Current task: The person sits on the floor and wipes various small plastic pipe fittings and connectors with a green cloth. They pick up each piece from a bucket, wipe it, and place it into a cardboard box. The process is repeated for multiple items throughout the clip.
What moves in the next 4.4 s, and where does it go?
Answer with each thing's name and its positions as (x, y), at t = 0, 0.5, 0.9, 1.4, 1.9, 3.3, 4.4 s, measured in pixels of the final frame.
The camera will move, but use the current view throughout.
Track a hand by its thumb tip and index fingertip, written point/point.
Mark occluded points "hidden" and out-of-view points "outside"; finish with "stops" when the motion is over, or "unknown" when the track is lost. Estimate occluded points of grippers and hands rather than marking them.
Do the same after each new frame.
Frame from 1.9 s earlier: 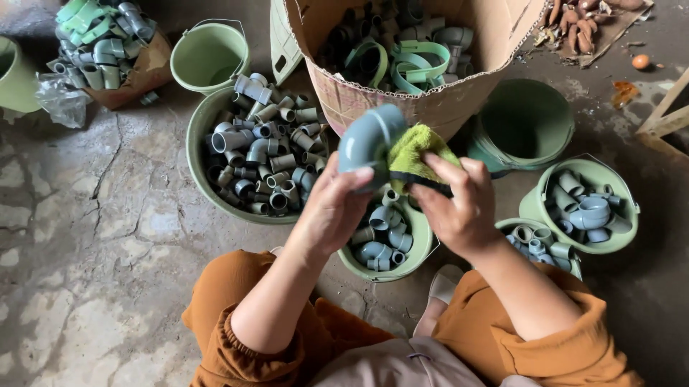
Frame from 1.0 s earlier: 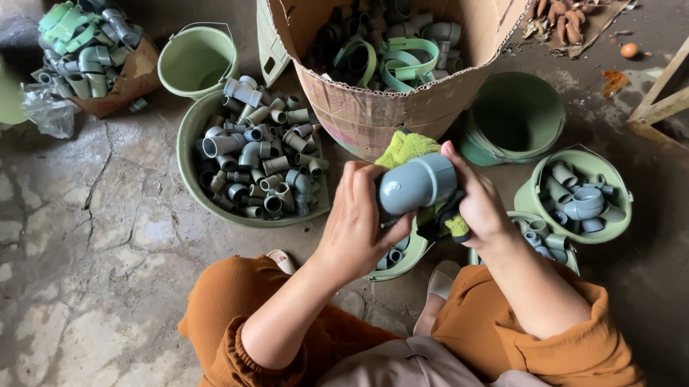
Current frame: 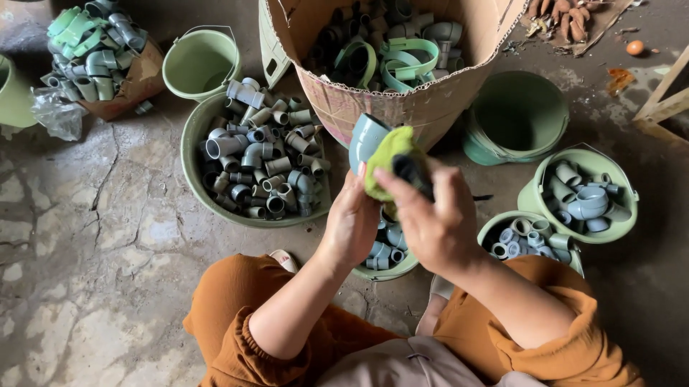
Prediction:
green cloth with black trim: (396, 163) (407, 215) (429, 153) (406, 228) (447, 193) (426, 174) (431, 196)
large blue-gray pipe elbow: (368, 144) (393, 150) (372, 159) (372, 180) (349, 163) (384, 157) (389, 163)
left hand: (364, 165)/(385, 146) (376, 176)/(378, 139) (379, 183)/(364, 149) (370, 175)/(361, 153) (340, 150)/(325, 142) (395, 179)/(363, 164) (397, 183)/(374, 152)
right hand: (400, 195)/(380, 172) (421, 173)/(392, 159) (395, 190)/(422, 157) (415, 160)/(374, 177) (476, 146)/(434, 160) (413, 165)/(408, 158) (409, 185)/(399, 172)

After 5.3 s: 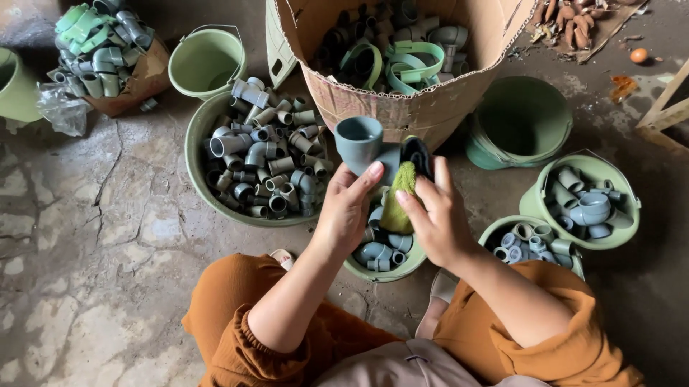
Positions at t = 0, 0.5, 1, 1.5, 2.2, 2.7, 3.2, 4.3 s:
green cloth with black trim: (405, 188) (462, 201) (508, 142) (514, 137) (509, 143) (486, 141) (436, 166) (377, 179)
large blue-gray pipe elbow: (366, 148) (375, 143) (352, 62) hidden hidden hidden hidden hidden
gray-green threaded pipe fitting: hidden hidden hidden hidden hidden (392, 174) (384, 166) (350, 152)
left hand: (383, 161)/(380, 151) (383, 163)/(385, 144) (372, 82)/(351, 72) (360, 96)/(349, 86) (361, 240)/(355, 225) (395, 184)/(390, 184) (389, 180)/(387, 166) (328, 135)/(347, 137)
right hand: (403, 190)/(405, 200) (460, 162)/(433, 164) (537, 119)/(509, 120) (547, 113)/(524, 112) (537, 112)/(528, 115) (514, 118)/(491, 115) (455, 154)/(449, 144) (369, 210)/(378, 216)

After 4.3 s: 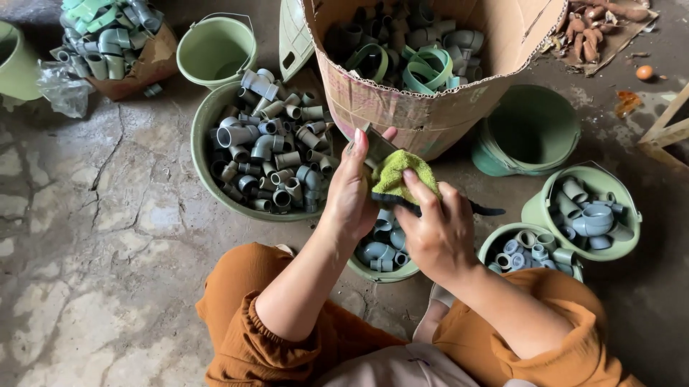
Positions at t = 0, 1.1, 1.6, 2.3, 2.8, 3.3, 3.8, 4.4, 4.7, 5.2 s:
green cloth with black trim: (404, 177) (423, 180) (409, 174) (421, 166) (419, 172) (419, 177) (431, 174) (426, 168) (410, 202) (393, 191)
gray-green threaded pipe fitting: (378, 148) (401, 171) (381, 162) (390, 163) (379, 171) (382, 161) (403, 160) (394, 162) (384, 163) (376, 161)
left hand: (360, 129)/(373, 133) (413, 176)/(399, 149) (371, 158)/(367, 153) (390, 164)/(383, 154) (414, 173)/(359, 159) (384, 160)/(366, 150) (409, 167)/(391, 150) (415, 169)/(396, 150) (361, 138)/(391, 150) (365, 144)/(397, 169)
right hand: (395, 208)/(402, 215) (433, 190)/(426, 169) (396, 209)/(402, 190) (408, 192)/(411, 185) (408, 199)/(405, 181) (414, 203)/(410, 207) (418, 196)/(422, 204) (421, 185)/(420, 196) (414, 179)/(404, 175) (392, 220)/(398, 215)

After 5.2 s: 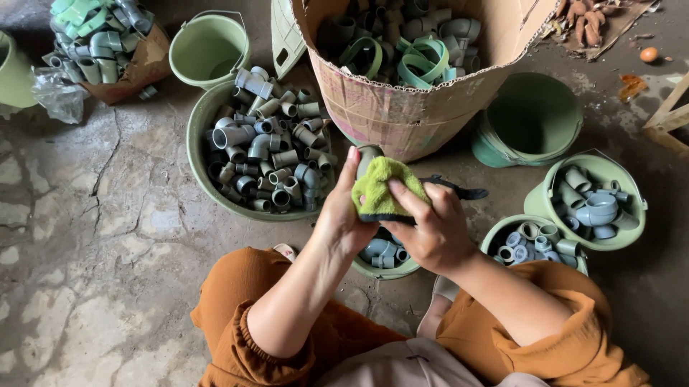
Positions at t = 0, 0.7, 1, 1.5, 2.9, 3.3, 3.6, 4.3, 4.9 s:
green cloth with black trim: (388, 190) (425, 167) (417, 172) (457, 158) (454, 164) (451, 162) (444, 159) (411, 157) (431, 160)
gray-green threaded pipe fitting: (369, 160) (396, 202) (380, 166) (348, 98) hidden hidden hidden hidden hidden
small blue-gray pipe fitting: (383, 261) (383, 261) (383, 261) (383, 261) (383, 261) (395, 254) (428, 182) (402, 197) (399, 160)
left hand: (357, 143)/(390, 168) (418, 199)/(414, 168) (418, 189)/(407, 153) (367, 101)/(330, 75) (386, 267)/(385, 255) (404, 256)/(400, 259) (432, 196)/(426, 173) (409, 178)/(415, 175) (393, 168)/(389, 147)
right hand: (388, 220)/(394, 214) (420, 194)/(406, 177) (417, 196)/(410, 192) (465, 172)/(458, 169) (467, 175)/(448, 166) (465, 172)/(446, 165) (446, 162)/(432, 148) (417, 180)/(397, 165) (432, 161)/(412, 144)

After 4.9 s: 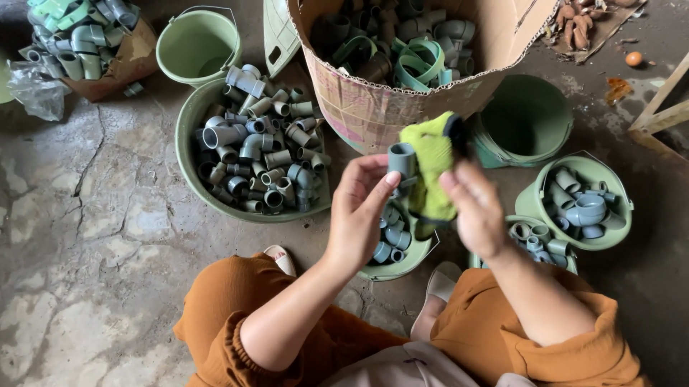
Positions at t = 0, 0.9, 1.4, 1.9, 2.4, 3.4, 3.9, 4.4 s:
green cloth with black trim: (434, 167) (417, 171) (422, 185) (427, 172) (426, 164) (427, 235) (422, 165) (481, 148)
small blue-gray pipe fitting: (402, 167) (402, 176) (398, 183) (402, 181) (399, 183) (421, 194) (403, 188) (370, 102)
left hand: (396, 175)/(391, 152) (414, 186)/(395, 163) (418, 189)/(394, 161) (430, 191)/(407, 168) (408, 169)/(406, 154) (431, 203)/(421, 172) (415, 195)/(409, 172) (380, 108)/(365, 88)
right hand: (435, 167)/(414, 150) (420, 185)/(418, 201) (417, 186)/(413, 184) (423, 182)/(422, 172) (425, 184)/(414, 157) (432, 187)/(414, 171) (425, 189)/(413, 161) (481, 147)/(478, 131)

